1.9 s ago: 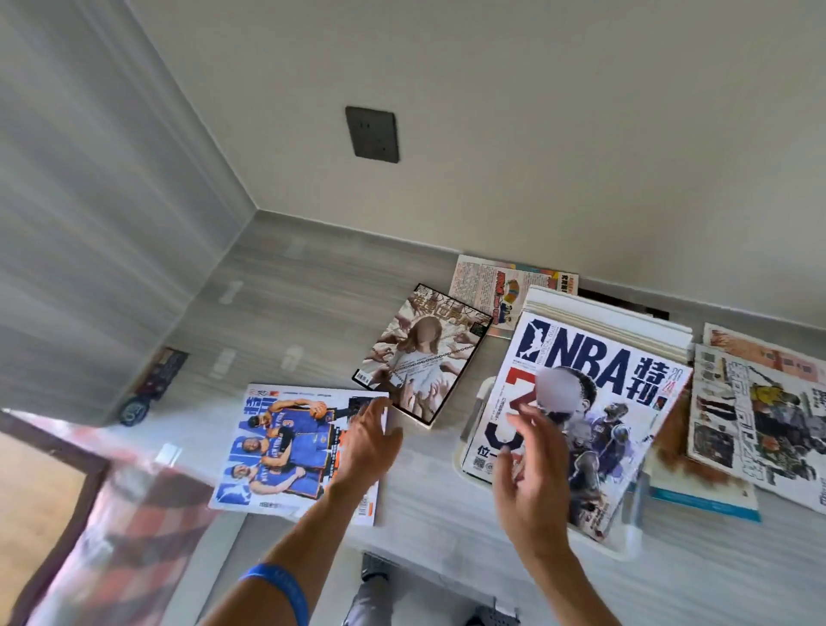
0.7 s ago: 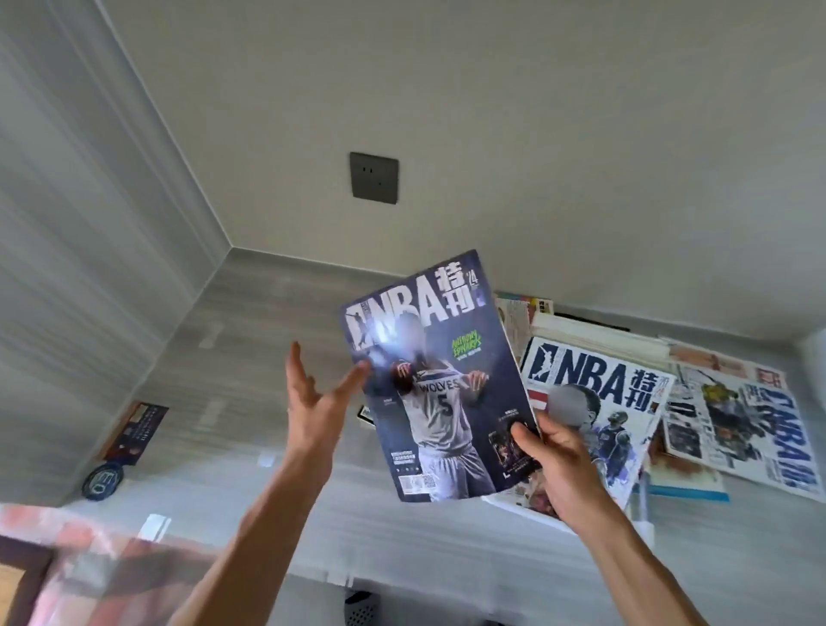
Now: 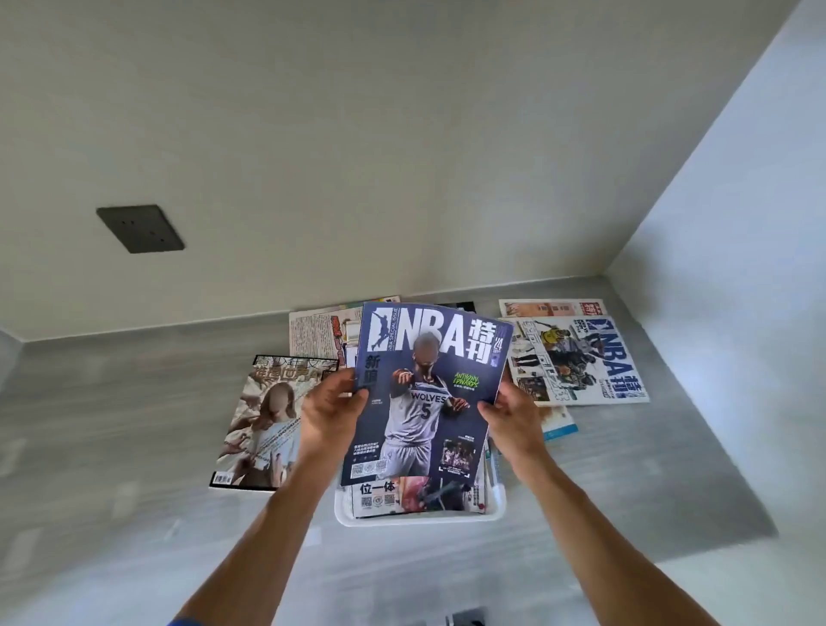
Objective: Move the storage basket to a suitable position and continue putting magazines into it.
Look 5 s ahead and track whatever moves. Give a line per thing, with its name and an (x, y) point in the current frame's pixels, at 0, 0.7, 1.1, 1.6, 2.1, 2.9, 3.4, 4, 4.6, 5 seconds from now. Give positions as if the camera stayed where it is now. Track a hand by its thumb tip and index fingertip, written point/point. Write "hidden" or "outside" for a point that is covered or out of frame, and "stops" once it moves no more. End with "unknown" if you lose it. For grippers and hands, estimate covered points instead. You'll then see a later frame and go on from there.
dark blue NBA magazine with Wolves player: (423, 394) (419, 425) (419, 425) (419, 425) (419, 425) (419, 425) (419, 425) hidden hidden hidden
white NBA magazine with several players: (577, 360) (577, 360) (577, 360) (585, 367) (618, 471) (544, 370) (423, 401) (428, 415) (423, 424) (423, 424)
white magazine with red calligraphy and landscape: (552, 419) (552, 419) (552, 419) (552, 419) (552, 419) (552, 419) (552, 419) (552, 419) (552, 419) (511, 381)
left hand: (364, 397)/(370, 375) (367, 407)/(360, 410) (531, 411)/(538, 404) (532, 435)/(546, 429) (580, 457)/(548, 425) (476, 384)/(471, 361) (356, 394)/(356, 378) (367, 462)/(342, 425) (383, 526)/(343, 467) (500, 468)/(503, 433)
right hand: (479, 401)/(473, 385) (505, 415)/(510, 408) (576, 413)/(568, 378) (575, 406)/(572, 397) (660, 480)/(669, 472) (591, 369)/(578, 360) (481, 408)/(481, 417) (482, 448)/(491, 437) (499, 430)/(501, 423) (546, 417)/(558, 412)

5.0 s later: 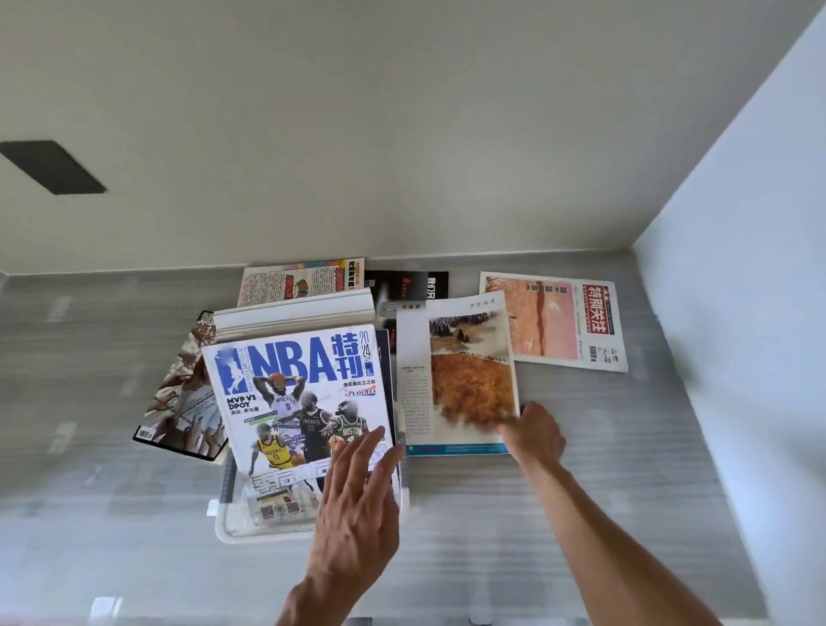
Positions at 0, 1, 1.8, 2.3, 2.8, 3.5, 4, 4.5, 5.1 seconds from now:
white magazine with red calligraphy and landscape: (458, 376) (370, 374) (307, 425) stops
Special Focus magazine with pink field cover: (555, 321) (555, 321) (555, 321) (550, 320) (564, 329) (570, 445) (295, 390) (316, 432) (316, 432)
magazine with woman, pink title and black back cover: (407, 287) (407, 287) (407, 287) (407, 287) (407, 287) (407, 287) (407, 287) (407, 287) (409, 308)
left hand: (383, 488)/(398, 447) (296, 438)/(289, 407) (249, 437)/(240, 420) (492, 413)/(500, 387) (498, 419)/(508, 401) (500, 414)/(498, 394) (213, 384)/(209, 365) (231, 410)/(228, 371) (348, 436)/(327, 367)
right hand: (494, 423)/(512, 418) (435, 419)/(439, 437) (415, 424)/(416, 421) (605, 367)/(626, 365) (619, 360)/(626, 371) (601, 372)/(619, 355) (323, 393)/(320, 371) (413, 379)/(417, 364) (429, 345)/(449, 345)

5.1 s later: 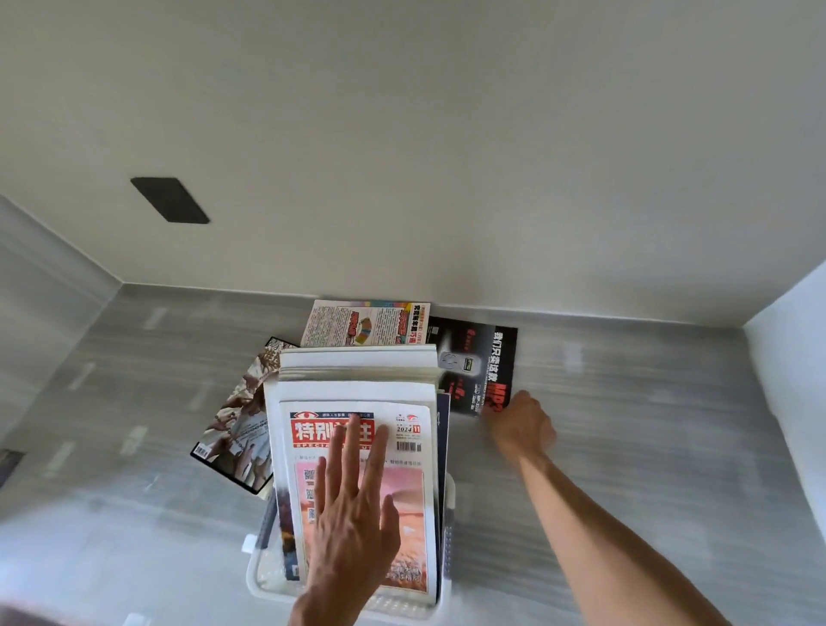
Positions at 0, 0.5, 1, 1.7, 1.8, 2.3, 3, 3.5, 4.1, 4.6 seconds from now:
magazine with woman, pink title and black back cover: (472, 365) (471, 366) (469, 358) (607, 583) (589, 584) (484, 484) (363, 494) (429, 403) stops
black-bordered magazine with girl and reaching hands: (243, 419) (243, 419) (243, 419) (243, 419) (243, 419) (243, 419) (243, 419) (252, 414) (261, 408) (364, 477)
left hand: (393, 504)/(382, 427) (388, 510)/(385, 426) (384, 509)/(381, 435) (526, 562)/(504, 586) (510, 570)/(483, 587) (395, 510)/(399, 495) (269, 490)/(271, 481) (210, 451)/(212, 443) (206, 449)/(213, 436) (237, 587)/(252, 561)
right hand: (489, 409)/(511, 411) (483, 408)/(516, 405) (491, 395)/(507, 377) (691, 585)/(792, 516) (658, 620)/(703, 542) (559, 506)/(568, 514) (405, 491)/(414, 466) (276, 567)/(265, 553) (269, 581)/(260, 581) (361, 571)/(376, 540)

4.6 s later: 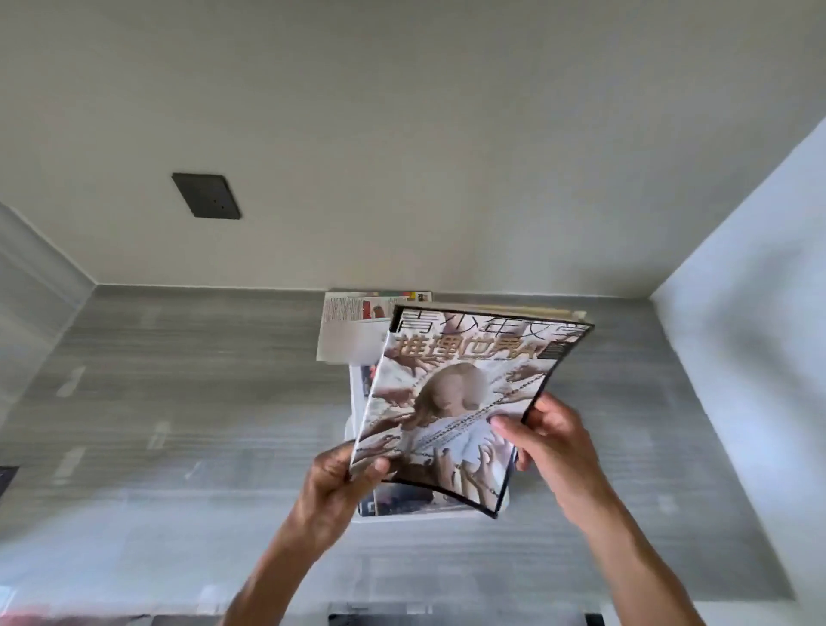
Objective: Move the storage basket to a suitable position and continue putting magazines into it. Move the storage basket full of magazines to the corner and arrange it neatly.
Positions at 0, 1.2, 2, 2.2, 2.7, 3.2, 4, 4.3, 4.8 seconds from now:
black-bordered magazine with girl and reaching hands: (452, 403) (422, 437) (449, 458) (449, 458) (449, 458) (449, 458) hidden hidden hidden
Special Focus magazine with blue and red cover: (368, 316) (368, 316) (373, 317) (360, 320) (235, 408) (386, 422) (428, 432) (428, 433) (441, 435)
stack of magazines: (418, 327) (418, 327) (418, 327) (418, 327) (418, 327) (418, 327) (418, 327) (418, 327) (434, 364)
left hand: (402, 473)/(412, 452) (348, 420)/(353, 418) (333, 353)/(341, 334) (315, 363)/(323, 348) (233, 452)/(234, 441) (305, 439)/(318, 434) (372, 454)/(371, 462) (387, 412)/(365, 372) (402, 425)/(370, 381)
right hand: (501, 436)/(505, 417) (475, 422)/(481, 406) (404, 501)/(416, 487) (401, 522)/(398, 505) (404, 503)/(397, 502) (438, 420)/(422, 407) (464, 431)/(462, 405) (467, 409)/(504, 375) (469, 409)/(482, 369)

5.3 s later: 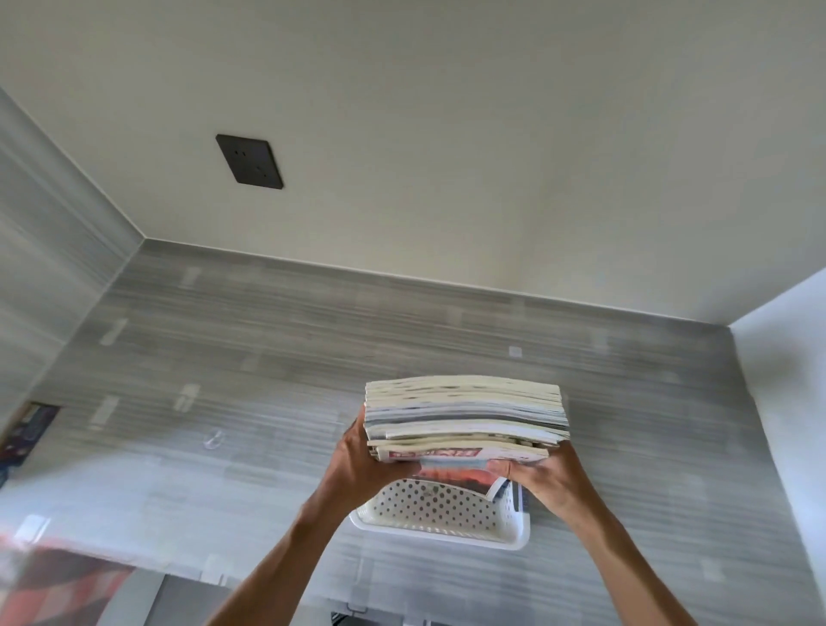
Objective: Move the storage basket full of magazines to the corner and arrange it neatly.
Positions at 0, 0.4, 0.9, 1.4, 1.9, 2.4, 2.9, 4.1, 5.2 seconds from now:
Special Focus magazine with blue and red cover: (458, 467) (465, 461) (462, 462) (462, 456) (462, 459) (468, 453) (294, 398) outside outside
white perforated storage basket: (441, 514) (441, 514) (441, 514) (441, 509) (441, 515) (459, 519) (322, 460) (20, 409) outside
stack of magazines: (465, 416) (467, 402) (466, 397) (467, 382) (464, 386) (474, 372) (274, 340) outside outside
left hand: (420, 469)/(402, 426) (413, 468)/(402, 417) (419, 470)/(407, 416) (367, 517)/(371, 486) (373, 522)/(375, 494) (488, 420)/(454, 330) (251, 400)/(191, 331) outside outside
right hand: (486, 471)/(490, 432) (483, 480)/(488, 441) (482, 475)/(488, 433) (518, 456)/(568, 392) (437, 535)/(446, 519) (464, 547)/(467, 520) (339, 482)/(337, 463) (34, 403)/(63, 394) outside

